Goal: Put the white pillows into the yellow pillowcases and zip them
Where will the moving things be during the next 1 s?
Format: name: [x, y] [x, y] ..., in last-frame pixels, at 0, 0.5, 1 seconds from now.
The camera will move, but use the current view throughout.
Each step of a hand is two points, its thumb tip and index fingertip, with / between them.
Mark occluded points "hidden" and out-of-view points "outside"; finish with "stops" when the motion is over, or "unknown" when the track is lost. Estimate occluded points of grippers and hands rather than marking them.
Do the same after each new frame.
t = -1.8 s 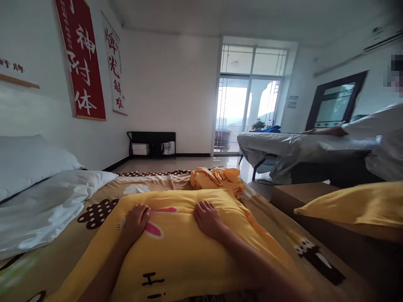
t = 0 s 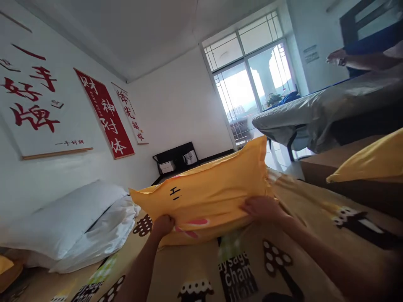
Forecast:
yellow pillow with bunny print: [205, 200] [203, 197] [200, 225]
right hand: [241, 207]/[248, 210] [233, 196]/[235, 194] [212, 192]/[222, 198]

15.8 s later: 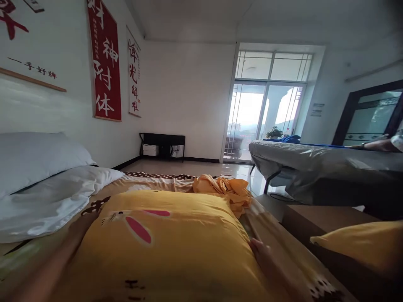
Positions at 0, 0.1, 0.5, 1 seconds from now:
right hand: [250, 245]/[252, 255] [243, 231]/[244, 238] [200, 221]/[197, 216] [218, 218]/[219, 231]

